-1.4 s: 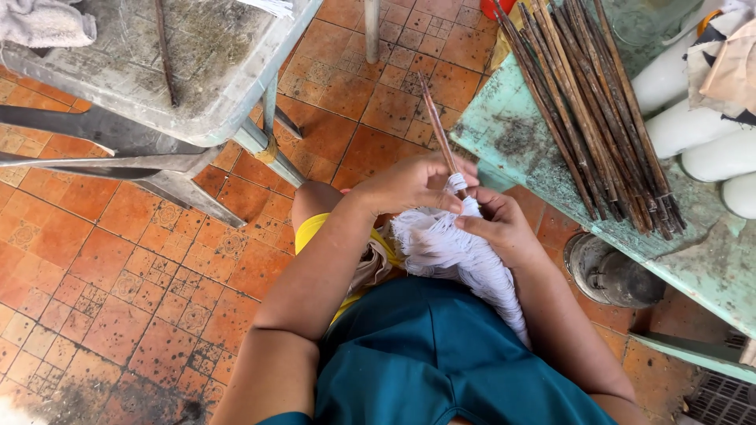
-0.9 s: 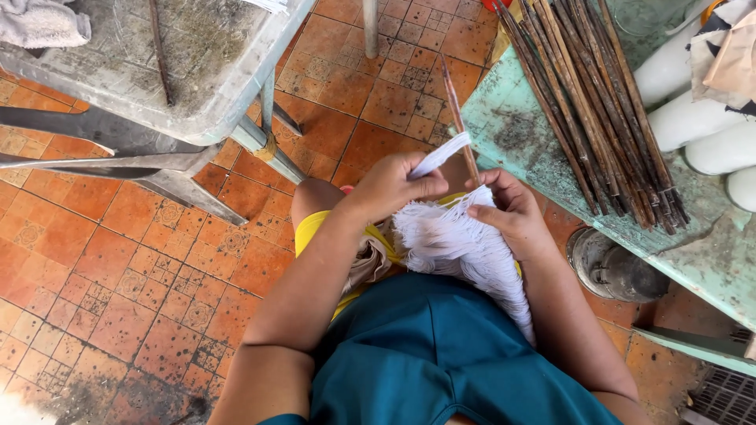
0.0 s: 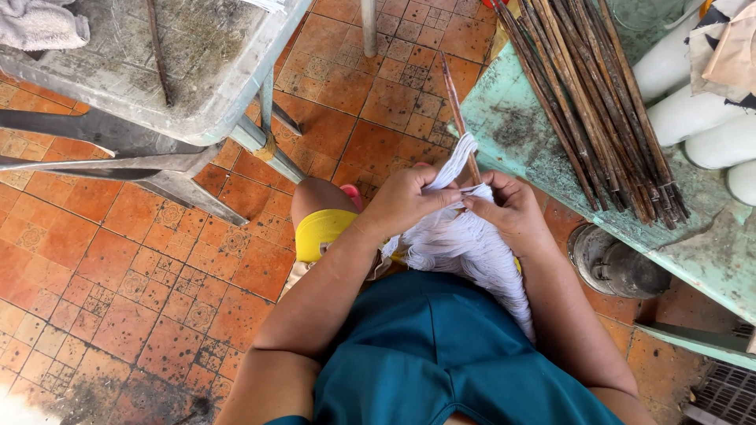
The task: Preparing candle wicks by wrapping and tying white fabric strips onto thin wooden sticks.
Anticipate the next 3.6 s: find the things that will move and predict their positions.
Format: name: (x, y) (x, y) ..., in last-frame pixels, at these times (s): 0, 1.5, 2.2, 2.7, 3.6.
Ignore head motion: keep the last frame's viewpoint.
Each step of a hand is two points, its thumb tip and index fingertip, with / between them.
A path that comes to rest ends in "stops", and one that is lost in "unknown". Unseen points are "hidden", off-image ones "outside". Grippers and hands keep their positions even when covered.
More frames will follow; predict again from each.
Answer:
pair of thin wooden sticks: (459, 124) (458, 125) (465, 125) (460, 123) (450, 108)
left hand: (462, 199)/(457, 189) (453, 200)/(449, 192) (473, 211)/(468, 203) (458, 176)/(454, 178) (368, 107)/(364, 105)
right hand: (457, 202)/(463, 186) (483, 193)/(473, 162) (485, 195)/(480, 162) (471, 203)/(472, 170) (473, 170)/(468, 152)

